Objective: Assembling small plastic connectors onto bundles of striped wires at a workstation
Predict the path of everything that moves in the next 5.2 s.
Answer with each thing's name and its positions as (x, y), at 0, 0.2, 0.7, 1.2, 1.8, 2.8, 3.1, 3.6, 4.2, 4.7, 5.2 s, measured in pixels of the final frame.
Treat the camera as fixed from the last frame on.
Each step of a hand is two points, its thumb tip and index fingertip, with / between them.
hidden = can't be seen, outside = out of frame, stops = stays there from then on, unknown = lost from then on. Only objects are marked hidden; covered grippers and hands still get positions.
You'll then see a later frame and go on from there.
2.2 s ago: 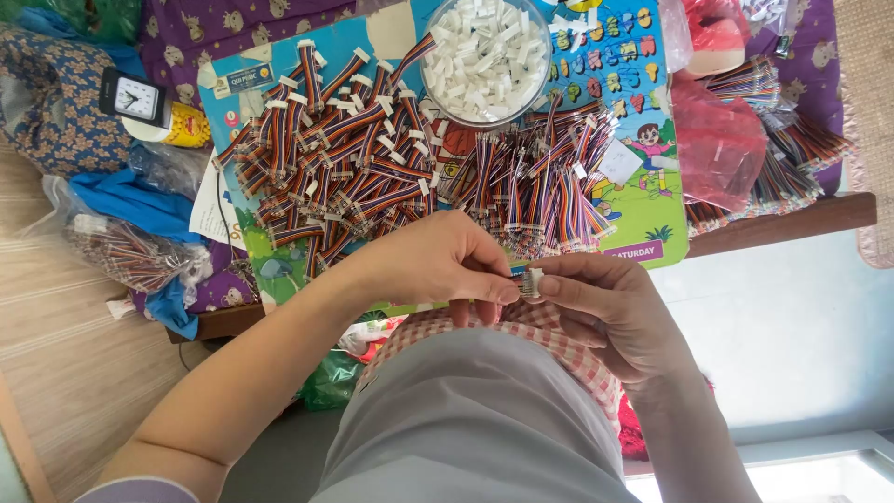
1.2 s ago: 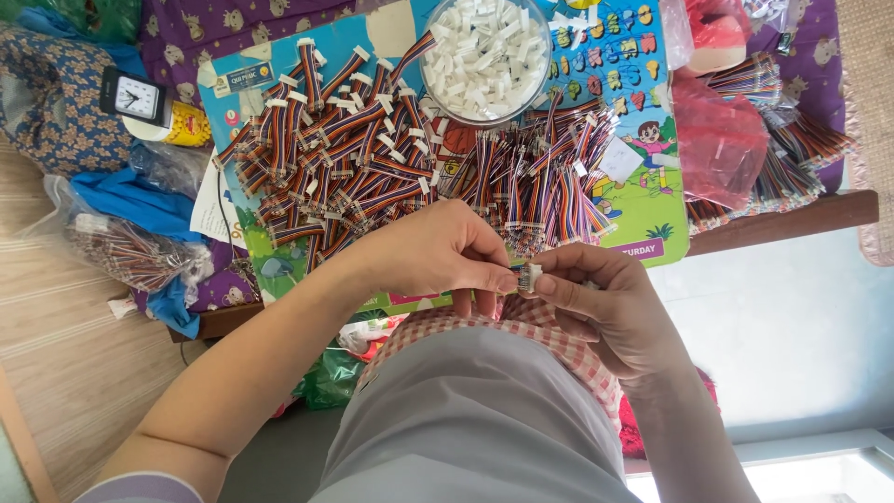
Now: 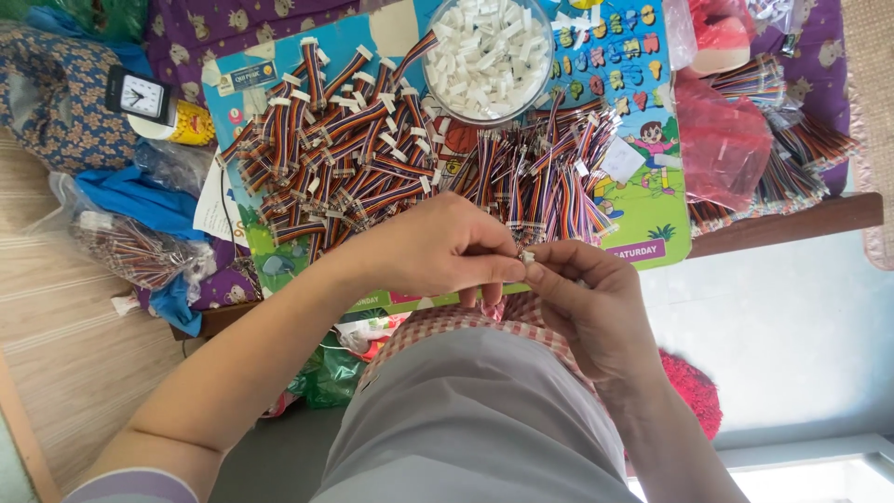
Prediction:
striped ribbon cable: (486, 268) (491, 266) (491, 274) (485, 260) (485, 248) (486, 248) (493, 237) (498, 230) (393, 166) hidden hidden
small white plastic connector: (527, 257) (531, 259) (530, 266) (523, 257) (523, 248) (523, 249) (532, 241) (526, 235) (422, 182) hidden hidden
left hand: (518, 273)/(520, 292) (515, 246)/(515, 269) (510, 259)/(520, 277) (509, 255)/(513, 278) (504, 251)/(502, 269) (503, 255)/(499, 272) (515, 242)/(508, 230) (504, 237)/(498, 237) (392, 169)/(389, 151) (540, 172)/(520, 189) (502, 188)/(495, 207)
right hand: (526, 274)/(529, 261) (530, 271)/(531, 254) (529, 278)/(528, 259) (519, 269)/(524, 259) (516, 258)/(519, 246) (515, 258)/(521, 247) (534, 248)/(535, 237) (530, 242)/(526, 230) (573, 234)/(578, 234) (546, 223)/(545, 225) (571, 205)/(566, 206)

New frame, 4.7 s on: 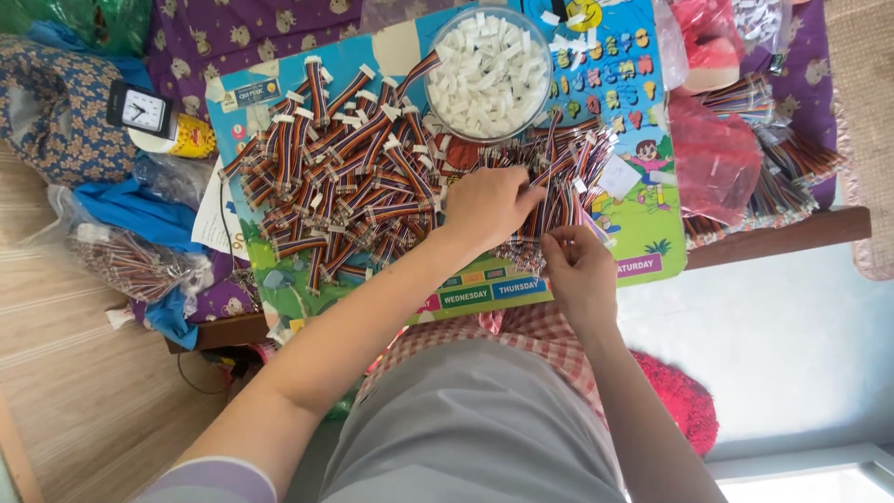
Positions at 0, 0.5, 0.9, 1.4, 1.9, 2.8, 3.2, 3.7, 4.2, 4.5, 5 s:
striped ribbon cable: hidden (539, 204) (539, 220) (532, 251) (521, 276) (512, 259) (509, 286) (505, 288) (503, 297) (496, 293) (488, 307)
small white plastic connector: hidden hidden hidden hidden hidden hidden hidden (545, 271) (535, 281) (540, 289) (538, 301)
handful of white plastic connectors: hidden hidden hidden hidden hidden hidden (555, 285) (580, 318) (591, 324) (596, 330) (597, 346)
left hand: (541, 188)/(521, 204) (505, 205)/(498, 224) (502, 199)/(502, 183) (534, 244)/(544, 247) (546, 255)/(555, 274) (529, 252)/(543, 251) (527, 290)/(543, 291) (529, 291)/(544, 287) (518, 306)/(531, 306) (514, 306)/(519, 313) (512, 317)/(521, 318)
right hand: (546, 237)/(545, 239) (571, 221)/(566, 221) (567, 250)/(555, 247) (530, 261)/(524, 272) (568, 234)/(552, 237) (559, 223)/(546, 248) (552, 245)/(534, 216) (560, 266)/(542, 248) (542, 304)/(533, 265) (548, 301)/(537, 280) (546, 314)/(539, 286)

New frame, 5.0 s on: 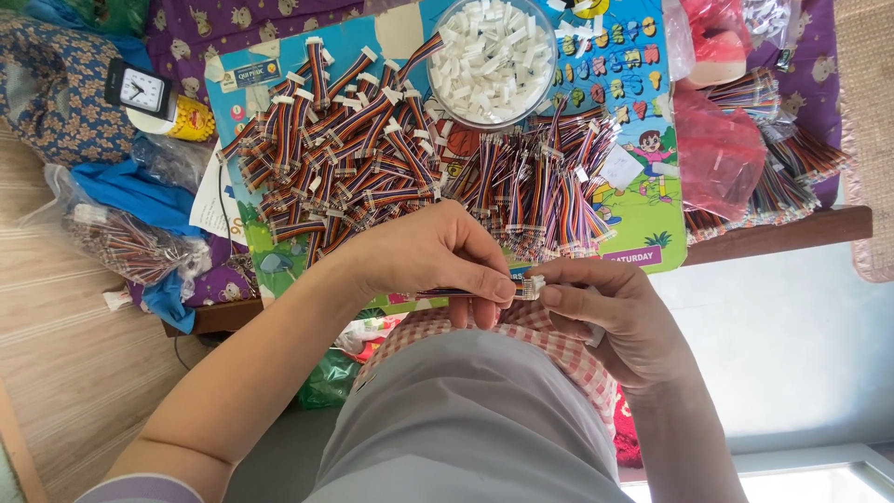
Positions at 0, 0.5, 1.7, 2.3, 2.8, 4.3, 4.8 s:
striped ribbon cable: (486, 291) (492, 282) (487, 273) (488, 258) (487, 259) (504, 245) (502, 248)
small white plastic connector: (536, 286) (535, 279) (531, 269) (528, 258) (525, 260) (535, 251) (532, 249)
handful of white plastic connectors: (595, 333) hidden (582, 279) (572, 280) (569, 280) (578, 318) hidden
left hand: (510, 300)/(519, 302) (510, 291)/(524, 293) (510, 274)/(522, 282) (503, 265)/(507, 285) (505, 260)/(501, 279) (515, 256)/(512, 252) (519, 250)/(515, 254)
right hand: (545, 300)/(538, 272) (540, 290)/(533, 270) (529, 274)/(531, 256) (526, 270)/(530, 259) (520, 273)/(526, 261) (541, 260)/(538, 244) (536, 259)/(533, 244)

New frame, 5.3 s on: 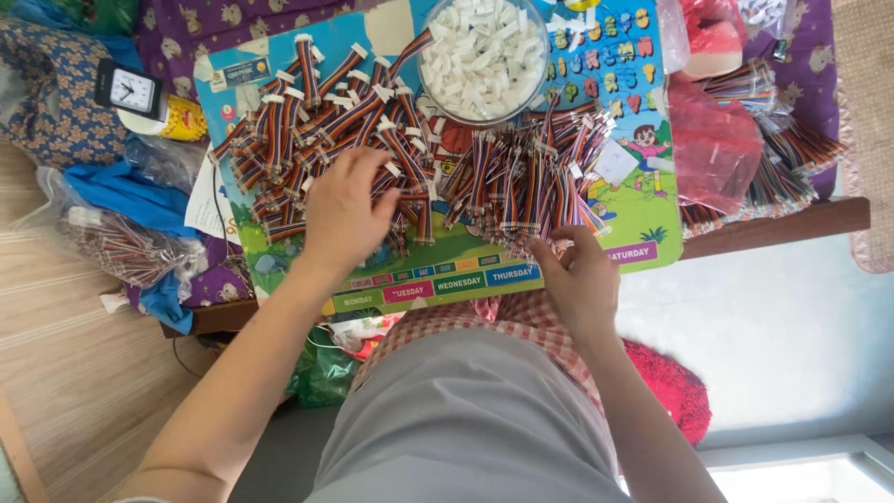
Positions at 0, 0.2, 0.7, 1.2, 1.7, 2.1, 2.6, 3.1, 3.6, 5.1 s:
striped ribbon cable: hidden (537, 213) (527, 230) (508, 242) (510, 295) (516, 269) (503, 292) (501, 297) (491, 288) (490, 268)
small white plastic connector: hidden hidden hidden hidden hidden hidden hidden (523, 277) (535, 282) (531, 257)
left hand: (391, 187)/(390, 165) (436, 201)/(436, 183) (531, 240)/(539, 231) (522, 209)/(539, 202) (547, 283)/(566, 283) (538, 259)/(548, 259) (518, 297)/(531, 299) (521, 305)/(533, 307) (515, 295)/(520, 301) (509, 261)/(519, 282)
right hand: (535, 243)/(552, 243) (533, 225)/(541, 232) (523, 250)/(520, 262) (511, 285)/(504, 285) (556, 243)/(524, 235) (564, 224)/(547, 227) (549, 275)/(525, 239) (530, 292)/(518, 271) (546, 285)/(533, 267) (526, 268)/(534, 254)

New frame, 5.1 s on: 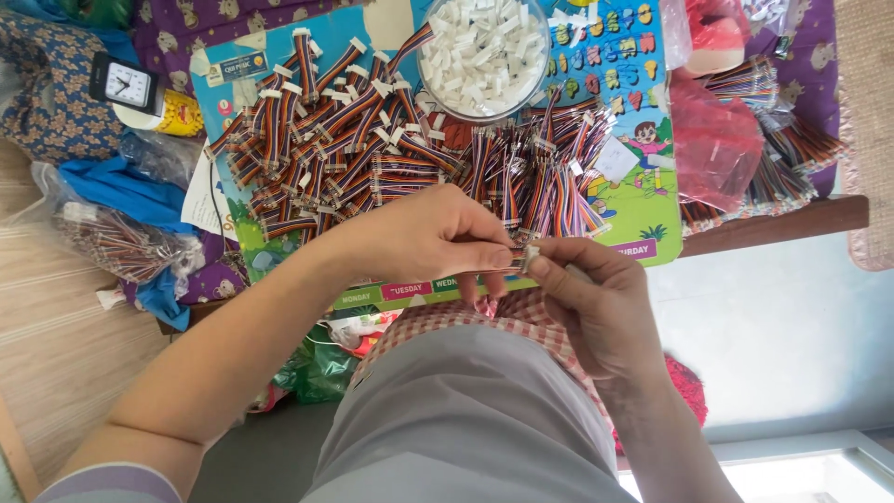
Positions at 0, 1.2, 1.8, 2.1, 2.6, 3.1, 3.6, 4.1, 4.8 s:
striped ribbon cable: (489, 265) (486, 254) (485, 239) (497, 232) (492, 237) (336, 138) (350, 147) (350, 147) hidden
small white plastic connector: (531, 254) (524, 250) (524, 242) (530, 236) (521, 245) (343, 103) (348, 111) (348, 111) hidden
left hand: (509, 259)/(518, 279) (501, 251)/(502, 276) (500, 235)/(499, 243) (502, 230)/(490, 232) (503, 245)/(495, 253) (354, 134)/(349, 116) (510, 247)/(500, 241) (563, 233)/(535, 227) (607, 214)/(609, 216)
right hand: (526, 266)/(534, 251) (519, 259)/(526, 248) (520, 247)/(524, 237) (527, 242)/(530, 229) (521, 254)/(520, 240) (572, 244)/(563, 250) (559, 261)/(558, 270) (585, 236)/(587, 245) (584, 239)/(583, 248)

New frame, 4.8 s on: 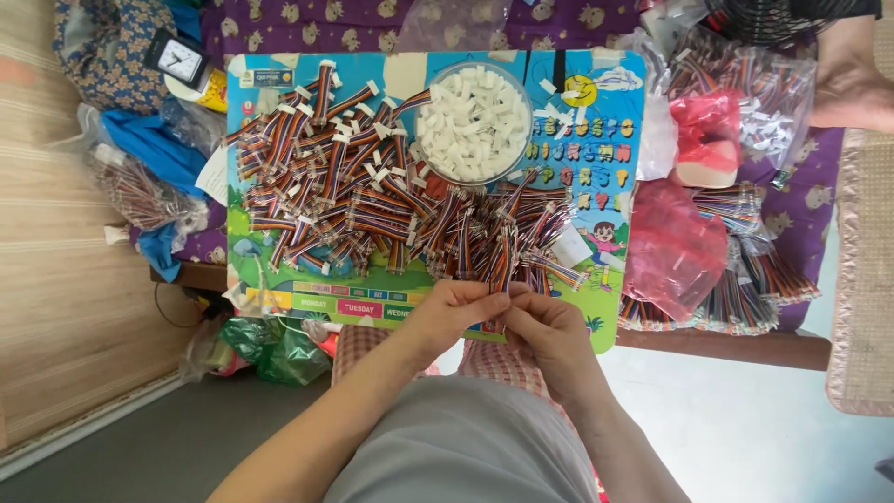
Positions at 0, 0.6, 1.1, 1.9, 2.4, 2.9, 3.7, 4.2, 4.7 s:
striped ribbon cable: (499, 293) (442, 339) (431, 359) (413, 368) (398, 370) (398, 366) (384, 379) (373, 384) (376, 382)
small white plastic connector: hidden hidden hidden hidden (464, 329) (446, 347) (443, 364) (436, 371) (436, 375)
left hand: (517, 297)/(525, 298) (464, 310)/(482, 305) (466, 352)/(467, 360) (436, 344)/(446, 355) (421, 355)/(428, 359) (415, 372)/(423, 378) (397, 394)/(403, 397) (390, 397)/(398, 399) (389, 399)/(401, 398)
right hand: (502, 310)/(499, 319) (502, 310)/(489, 311) (482, 302)/(469, 335) (460, 319)/(455, 346) (464, 340)/(453, 303) (449, 370)/(440, 348) (450, 377)/(445, 348) (442, 380)/(436, 353) (441, 385)/(435, 357)

